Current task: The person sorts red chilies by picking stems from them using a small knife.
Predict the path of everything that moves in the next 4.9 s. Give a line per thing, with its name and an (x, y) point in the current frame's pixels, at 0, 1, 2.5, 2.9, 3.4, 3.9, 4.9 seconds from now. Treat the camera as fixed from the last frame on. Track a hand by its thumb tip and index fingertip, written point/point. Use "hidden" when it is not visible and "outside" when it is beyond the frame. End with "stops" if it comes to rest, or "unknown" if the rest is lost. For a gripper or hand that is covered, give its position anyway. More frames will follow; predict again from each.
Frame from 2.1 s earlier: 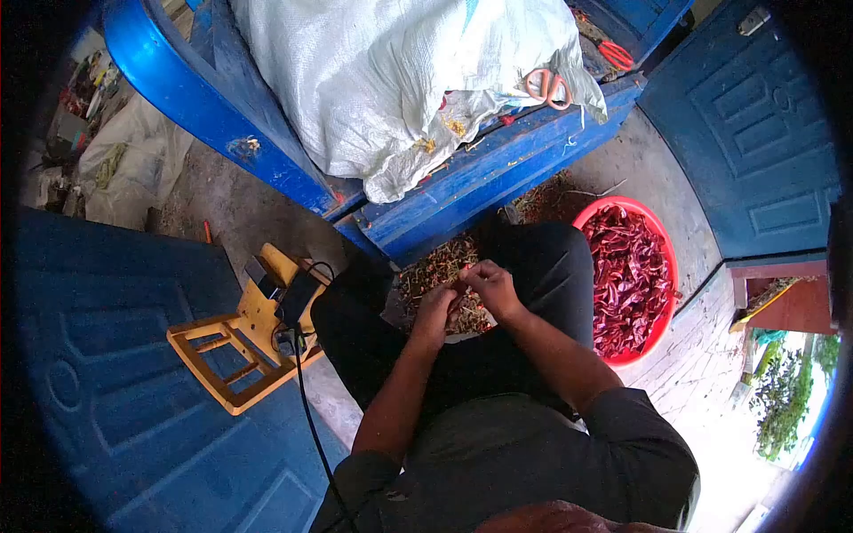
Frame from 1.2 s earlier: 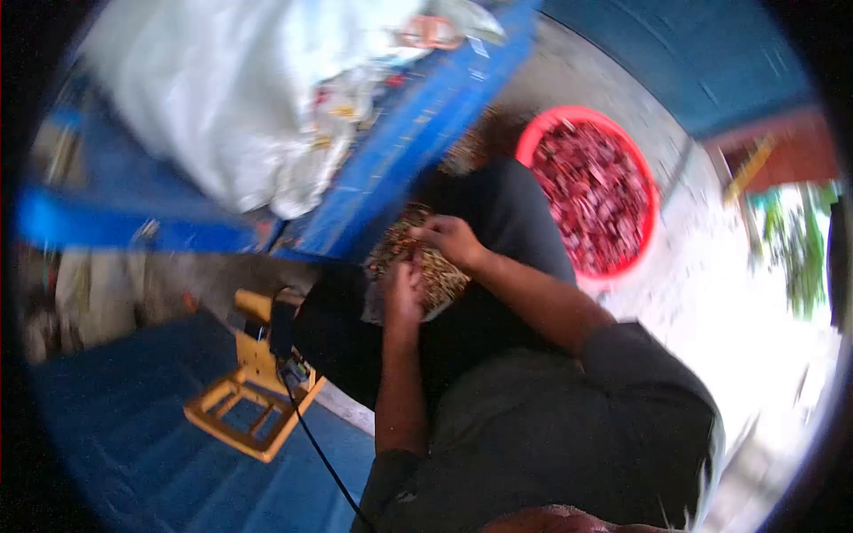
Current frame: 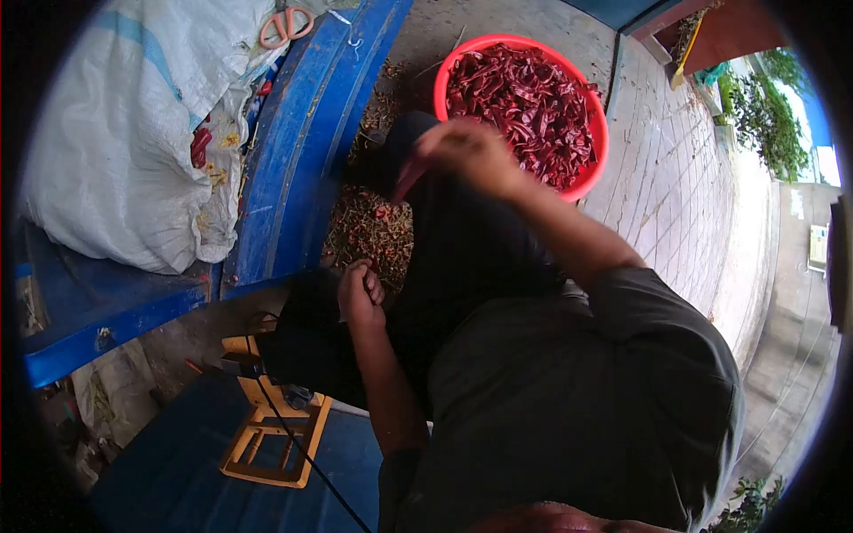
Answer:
dried red chili: (200, 147) hidden (344, 274) (340, 274) (324, 284) (333, 270) (333, 255)
left hand: (361, 265)/(368, 261) (345, 276)/(350, 271) (351, 265)/(365, 259) (343, 267)/(356, 258) (342, 268)/(350, 263) (353, 266)/(359, 262) (343, 253)/(351, 250)
right hand: (433, 150)/(428, 147) (205, 142)/(204, 134) (362, 274)/(364, 257) (357, 266)/(357, 250) (339, 263)/(338, 258) (343, 248)/(351, 252) (342, 222)/(340, 228)

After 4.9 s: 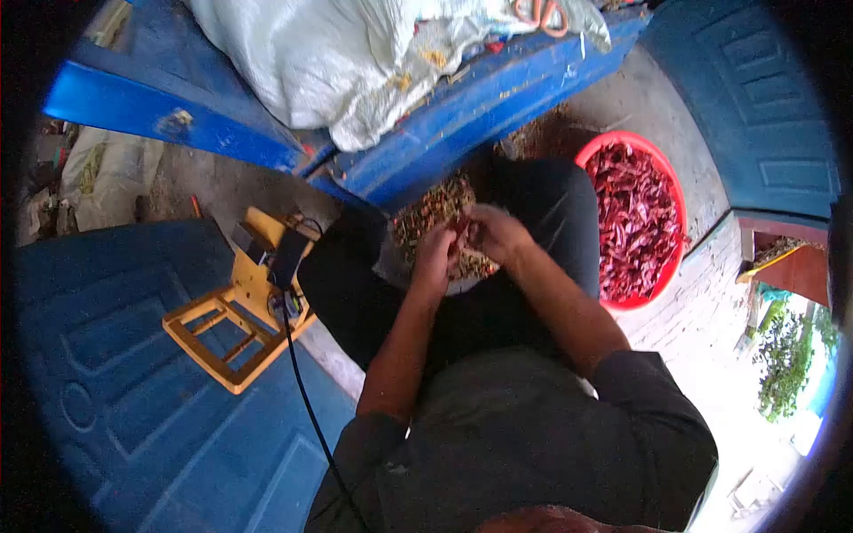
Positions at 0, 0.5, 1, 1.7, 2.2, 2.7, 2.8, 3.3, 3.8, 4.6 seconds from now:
small knife: hidden hidden hidden (443, 236) hidden hidden hidden hidden hidden (396, 74)
dried red chili: (461, 233) (462, 219) (438, 243) (443, 238) (649, 212) hidden hidden hidden hidden hidden
dried red chili: hidden hidden hidden hidden hidden hidden hidden (409, 67) (397, 54) (420, 73)
left hand: (450, 231)/(457, 234) (455, 227)/(468, 225) (435, 243)/(439, 241) (439, 237)/(447, 236) (456, 248)/(461, 246) (440, 250)/(446, 247) (437, 249)/(441, 248) (436, 251)/(439, 248) (444, 251)/(447, 249) (443, 255)/(446, 249)
right hand: (468, 206)/(464, 210) (472, 198)/(468, 201) (484, 185)/(479, 184) (454, 240)/(449, 229) (659, 216)/(668, 208) (412, 46)/(409, 31) (393, 28)/(396, 17) (408, 55)/(409, 50) (426, 60)/(409, 47) (415, 77)/(409, 69)

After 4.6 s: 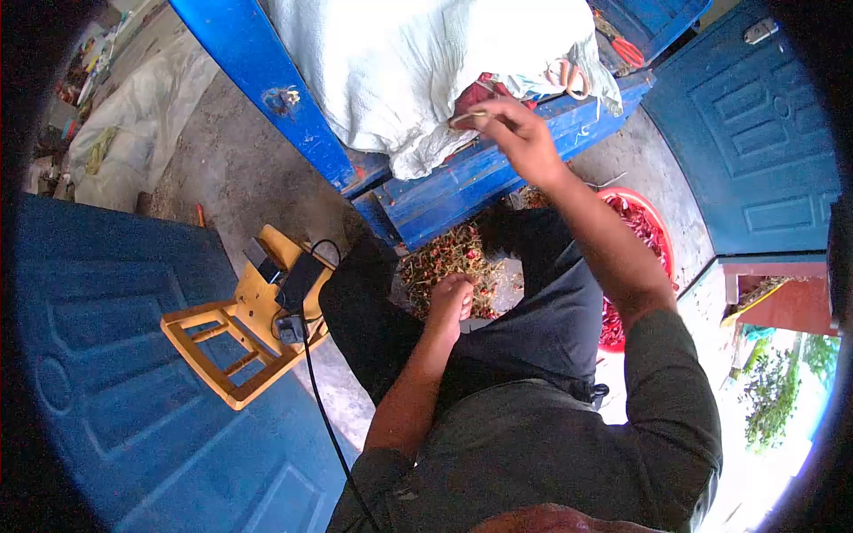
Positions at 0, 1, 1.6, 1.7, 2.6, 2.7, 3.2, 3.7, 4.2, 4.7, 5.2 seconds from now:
small knife: (465, 117) hidden hidden hidden (467, 275) (469, 277) (471, 275) (474, 272) hidden hidden hidden
dried red chili: (486, 120) (462, 303) (459, 306) (461, 305) (464, 285) (465, 286) (476, 286) (471, 286) (469, 302) (465, 307) (470, 296)
left hand: (471, 287)/(473, 283) (454, 277)/(465, 279) (447, 286)/(459, 291) (449, 289)/(460, 294) (459, 280)/(466, 282) (458, 279)/(465, 282) (477, 284)/(475, 290) (470, 285)/(470, 290) (465, 288)/(474, 294) (463, 295)/(470, 303) (462, 292)/(468, 292)
right hand: (483, 123)/(476, 115) (474, 312)/(468, 298) (466, 310)/(465, 297) (467, 311)/(466, 298) (472, 281)/(471, 280) (474, 278)/(473, 274) (484, 260)/(479, 270) (479, 278)/(479, 275) (472, 309)/(473, 291) (469, 311)/(470, 299) (477, 287)/(471, 282)

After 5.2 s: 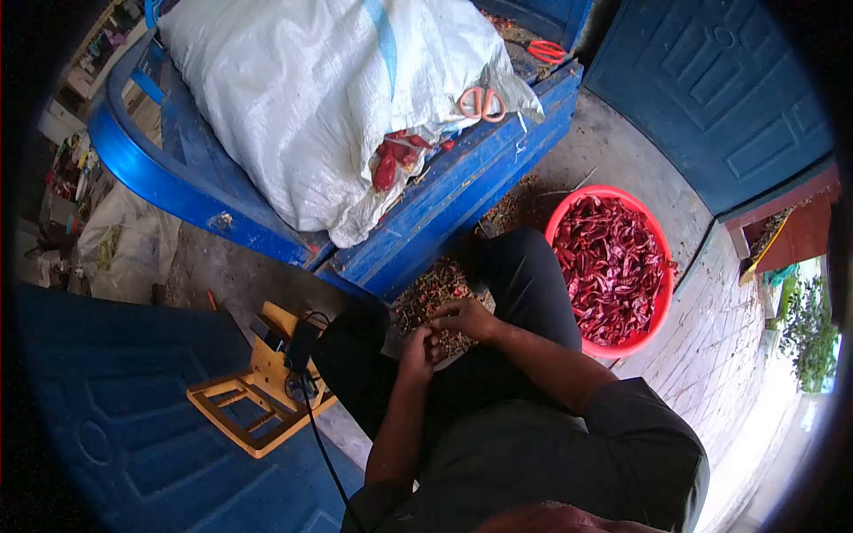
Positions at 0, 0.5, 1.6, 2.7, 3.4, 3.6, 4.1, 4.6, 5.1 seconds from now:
dried red chili: (435, 332) (432, 318) (422, 319) (435, 323) (611, 256) hidden hidden hidden hidden
dried red chili: (400, 152) (400, 152) (400, 152) (400, 152) (400, 152) (400, 152) (403, 147) (463, 267) (434, 349)
right hand: (437, 323)/(434, 319) (436, 303)/(445, 303) (444, 310)/(441, 299) (444, 321)/(441, 310) (606, 257)/(611, 248) (530, 216)/(536, 202) (399, 162)/(404, 138) (482, 272)/(468, 251) (455, 364)/(441, 356)

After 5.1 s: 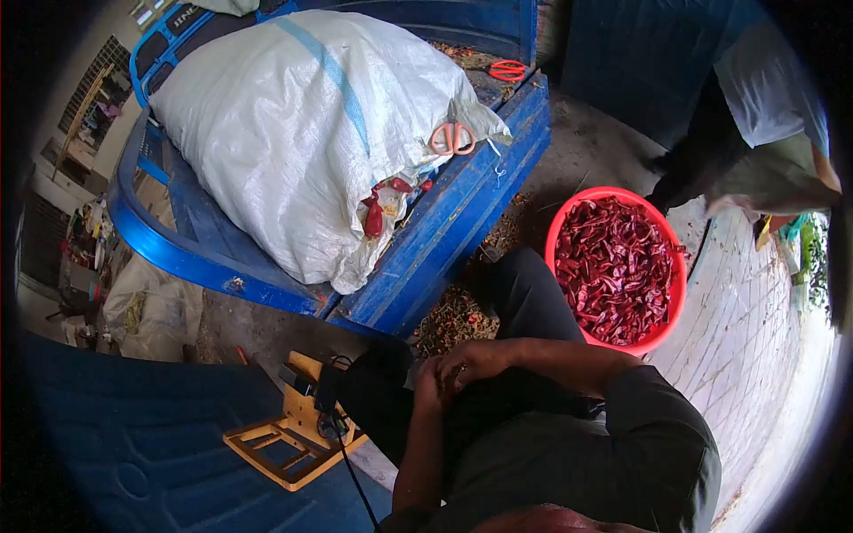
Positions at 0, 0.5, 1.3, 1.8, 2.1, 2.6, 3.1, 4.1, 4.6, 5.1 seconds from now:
dried red chili: (445, 374) (446, 372) (444, 365) (443, 359) (445, 348) (444, 333) (452, 373) (445, 362) (440, 347) (443, 347)
left hand: (437, 361)/(445, 359) (441, 356)/(452, 355) (438, 354)/(445, 353) (441, 352)/(447, 353) (440, 341)/(447, 340) (433, 348)/(437, 349) (424, 344)/(433, 344) (432, 347)/(443, 346) (428, 343)/(437, 338) (425, 338)/(436, 339)
right hand: (461, 385)/(447, 379) (449, 372)/(449, 360) (444, 352)/(447, 346) (445, 341)/(451, 343) (448, 323)/(455, 324) (450, 307)/(454, 313) (444, 354)/(444, 356) (447, 352)/(452, 346) (439, 339)/(440, 335) (437, 332)/(439, 330)

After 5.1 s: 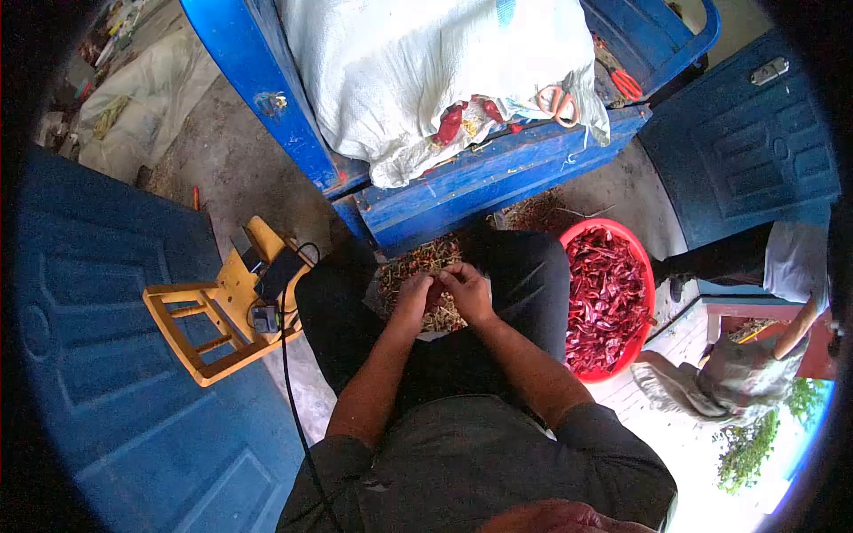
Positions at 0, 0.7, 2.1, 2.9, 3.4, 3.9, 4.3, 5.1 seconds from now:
small knife: hidden hidden hidden (441, 283) (438, 216) (434, 145) (461, 144) hidden
dried red chili: (435, 292) (430, 287) (444, 281) (441, 300) (626, 278) hidden hidden hidden
dried red chili: (449, 125) (449, 125) (449, 125) (449, 125) (449, 125) (446, 139) (471, 169) (422, 324)
left hand: (428, 276)/(438, 282) (423, 272)/(432, 276) (438, 270)/(446, 280) (438, 285)/(442, 294) (445, 287)/(450, 296) (418, 288)/(425, 298) (420, 287)/(426, 296) (427, 298)/(432, 304)
right hand: (444, 276)/(445, 274) (441, 270)/(441, 265) (456, 259)/(451, 263) (450, 288)/(448, 281) (626, 275)/(632, 268) (438, 155)/(433, 130) (461, 174)/(467, 154) (431, 339)/(429, 327)

